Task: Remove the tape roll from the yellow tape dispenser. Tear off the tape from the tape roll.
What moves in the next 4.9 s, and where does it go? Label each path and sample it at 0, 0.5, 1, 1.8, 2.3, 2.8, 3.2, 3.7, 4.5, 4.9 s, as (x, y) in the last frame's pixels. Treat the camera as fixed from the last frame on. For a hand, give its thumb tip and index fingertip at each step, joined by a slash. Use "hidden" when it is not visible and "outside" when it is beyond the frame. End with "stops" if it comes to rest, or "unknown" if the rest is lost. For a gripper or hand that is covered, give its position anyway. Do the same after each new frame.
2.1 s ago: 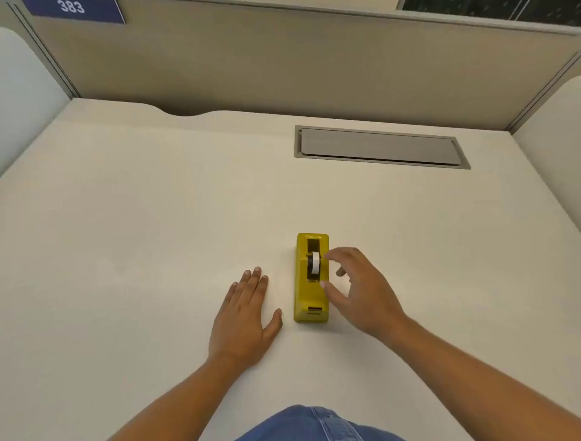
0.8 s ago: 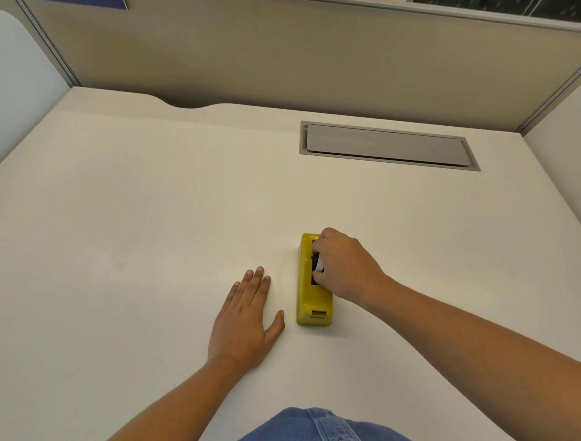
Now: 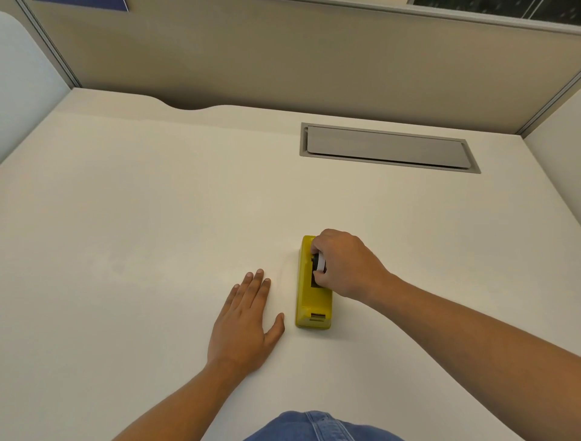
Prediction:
thin white tape roll: (321, 263) (324, 256) (334, 296) (338, 309) (339, 312) (339, 314) (337, 308) (334, 302) (340, 320) (342, 311)
black tape spindle: (316, 261) (318, 255) (325, 290) (330, 310) (332, 313) (347, 314) (348, 313) (350, 305) (341, 298) (332, 288)
left hand: (281, 310)/(265, 274) (281, 310)/(266, 273) (333, 291)/(323, 274) (327, 303)/(327, 299) (322, 311)/(329, 308) (320, 297)/(327, 296) (344, 314)/(340, 285) (348, 311)/(337, 285) (345, 299)/(348, 289) (335, 288)/(342, 282)
right hand: (313, 271)/(312, 255) (315, 265)/(313, 248) (321, 314)/(318, 294) (333, 324)/(334, 293) (336, 329)/(334, 295) (334, 328)/(336, 296) (343, 334)/(338, 293) (344, 319)/(342, 292) (350, 314)/(349, 292) (336, 317)/(338, 301)

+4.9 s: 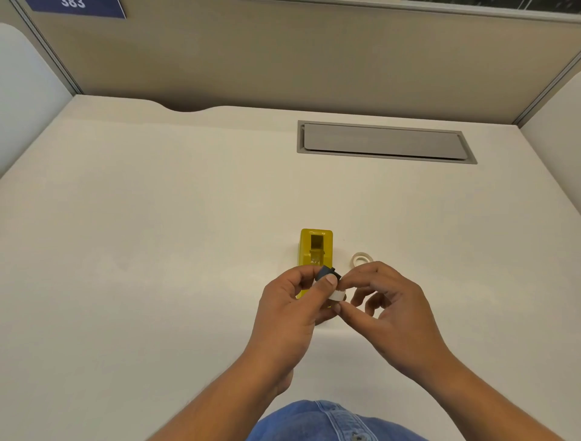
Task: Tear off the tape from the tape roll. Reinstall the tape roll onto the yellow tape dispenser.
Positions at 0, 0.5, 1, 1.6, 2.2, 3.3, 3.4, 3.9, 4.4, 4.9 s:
thin white tape roll: (337, 296) (351, 290) (386, 270) (386, 264) hidden hidden hidden (385, 258) stops
black tape spindle: (328, 275) (320, 263) (321, 266) (321, 266) (323, 267) (333, 286) (334, 288) (333, 292) (333, 283) (328, 276)
clear tape roll: (361, 261) (361, 261) (361, 261) (361, 261) (364, 259) (351, 289) (349, 293) (346, 301) (344, 285) (318, 277)
left hand: (330, 275)/(337, 269) (330, 269)/(322, 257) (326, 271)/(322, 260) (326, 273)/(324, 262) (326, 276)/(322, 259) (335, 299)/(331, 273) (337, 302)/(335, 276) (334, 306)/(339, 281) (324, 284)/(332, 277) (313, 273)/(325, 274)
right hand: (333, 303)/(334, 286) (343, 305)/(358, 304) (372, 284)/(384, 266) (380, 277)/(386, 255) (358, 275)/(360, 241) (345, 302)/(343, 266) (344, 306)/(340, 268) (341, 316)/(336, 272) (337, 301)/(339, 261) (336, 289)/(334, 256)

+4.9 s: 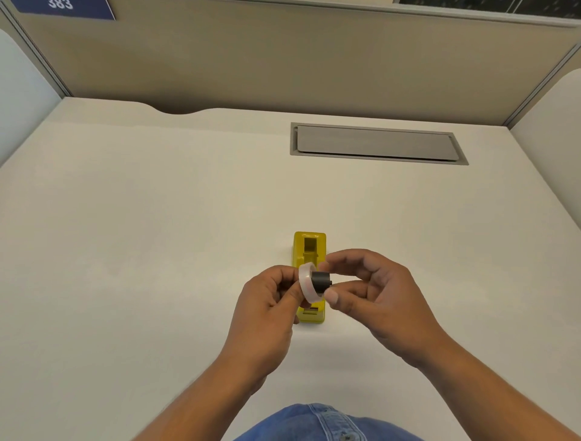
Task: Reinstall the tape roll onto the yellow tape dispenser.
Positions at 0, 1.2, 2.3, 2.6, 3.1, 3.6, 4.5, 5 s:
black tape spindle: (320, 281) (324, 254) (314, 253) (312, 252) (306, 254) (308, 255) (307, 259) (307, 260)
clear tape roll: (309, 283) (317, 253) (321, 252) (318, 252) (312, 254) (313, 256) (311, 260) (310, 261)
left hand: (305, 277)/(318, 279) (323, 269)/(315, 250) (324, 262)/(303, 235) (299, 256)/(289, 242) (298, 267)/(291, 249) (305, 270)/(298, 247) (321, 324)/(296, 244) (321, 315)/(301, 247)
right hand: (328, 294)/(326, 261) (326, 268)/(318, 245) (317, 265)/(309, 235) (314, 268)/(308, 237) (309, 268)/(304, 237) (309, 270)/(306, 239) (304, 271)/(303, 253) (307, 274)/(308, 260)

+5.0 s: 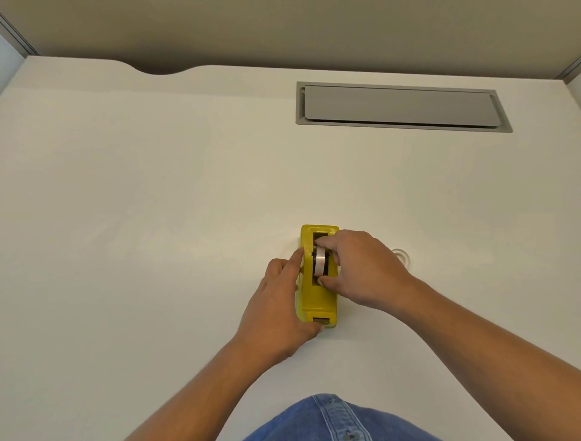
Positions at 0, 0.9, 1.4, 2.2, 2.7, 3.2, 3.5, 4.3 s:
left hand: (332, 326)/(309, 246) (318, 270)/(311, 239) (323, 258)/(329, 246) (322, 252)/(328, 241) (317, 256)/(316, 261) (323, 260)/(317, 264) (319, 253)/(315, 260) (320, 269)/(318, 271)
right hand: (317, 276)/(317, 260) (317, 268)/(320, 250) (319, 268)/(326, 253) (316, 264)/(331, 274) (320, 271)/(333, 275) (318, 273)/(319, 251) (314, 274)/(317, 252) (324, 277)/(325, 277)

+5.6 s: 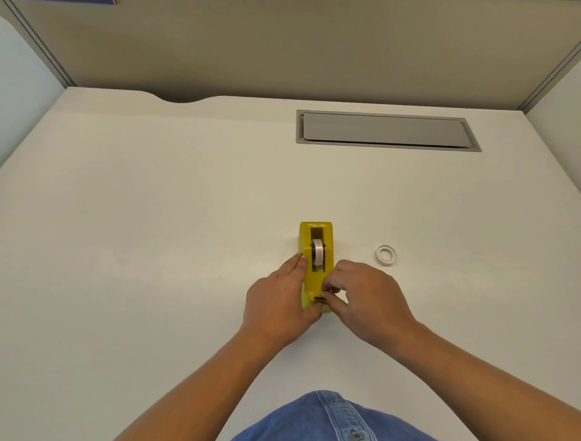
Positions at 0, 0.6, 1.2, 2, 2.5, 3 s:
left hand: (325, 297)/(306, 248) (321, 301)/(304, 250) (320, 299)/(304, 247) (320, 300)/(306, 249) (289, 294)/(289, 250) (293, 294)/(283, 266)
right hand: (322, 289)/(322, 292) (322, 309)/(327, 309) (328, 313)/(327, 304) (317, 305)/(322, 294) (325, 302)/(333, 282) (323, 296)/(323, 293)

